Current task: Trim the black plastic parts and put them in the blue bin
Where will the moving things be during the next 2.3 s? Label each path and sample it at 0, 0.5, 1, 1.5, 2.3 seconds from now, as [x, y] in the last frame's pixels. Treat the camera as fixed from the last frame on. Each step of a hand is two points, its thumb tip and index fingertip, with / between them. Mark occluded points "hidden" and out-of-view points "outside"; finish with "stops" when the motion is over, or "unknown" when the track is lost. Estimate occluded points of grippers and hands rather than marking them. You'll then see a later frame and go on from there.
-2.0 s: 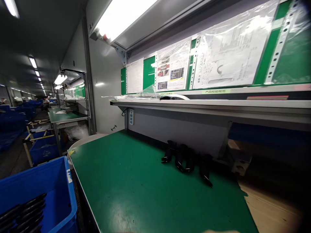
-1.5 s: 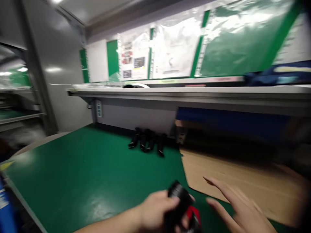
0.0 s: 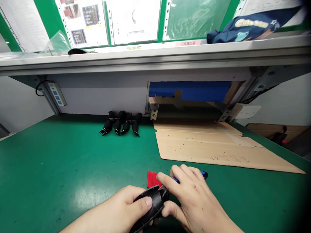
blue and black utility knife: [187, 179] [191, 184] [183, 191] [194, 181] [193, 185]
left hand: [156, 196]/[157, 214] [157, 200]/[160, 218] [156, 193]/[161, 203] [153, 186]/[152, 178] [151, 185]/[145, 174]
right hand: [160, 207]/[159, 181] [159, 198]/[170, 198] [190, 192]/[184, 209] [162, 199]/[169, 188] [156, 192]/[170, 195]

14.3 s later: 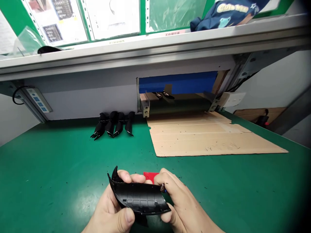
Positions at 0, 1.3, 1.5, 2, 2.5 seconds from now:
pair of curved black plastic shells: [138, 197] [131, 189] [132, 190] [130, 186] [133, 185]
blue and black utility knife: [166, 190] [180, 195] [178, 197] [175, 200] [170, 204]
left hand: [131, 207]/[129, 180] [128, 196]/[122, 169] [126, 197]/[123, 171] [121, 191]/[121, 168] [131, 191]/[127, 166]
right hand: [168, 215]/[156, 194] [143, 201]/[147, 202] [143, 215]/[148, 216] [146, 219]/[143, 197] [149, 206]/[149, 188]

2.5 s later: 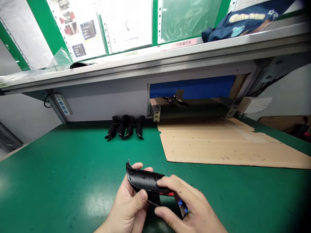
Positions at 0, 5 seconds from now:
black plastic sprue with four leaf-shaped parts: [174, 101] [161, 145]
blue and black utility knife: [181, 205] [195, 178]
left hand: [144, 188]/[139, 166] [147, 144]/[146, 144]

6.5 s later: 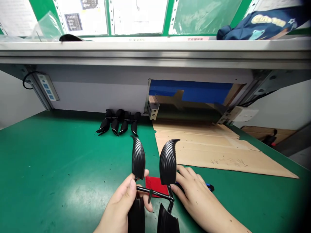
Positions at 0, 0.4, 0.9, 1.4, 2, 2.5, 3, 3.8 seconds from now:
black plastic sprue with four leaf-shaped parts: [153, 192] [151, 184] [151, 181] [156, 194] [126, 187] [131, 193] [140, 195] [142, 200]
red and gray sanding pad: [156, 186] [156, 186] [156, 186] [158, 189] [178, 184] [186, 185] [174, 186] [166, 201]
left hand: [135, 175]/[145, 172] [133, 174]/[141, 170] [136, 177]/[138, 168] [139, 184]/[147, 174] [138, 181]/[155, 180] [145, 187]/[154, 199] [146, 188]/[157, 206] [147, 190]/[155, 206]
right hand: [173, 182]/[165, 174] [172, 181]/[166, 174] [172, 179]/[165, 173] [159, 195]/[151, 186] [192, 177]/[173, 169] [199, 174]/[176, 171] [174, 202]/[164, 187] [171, 204]/[160, 191]

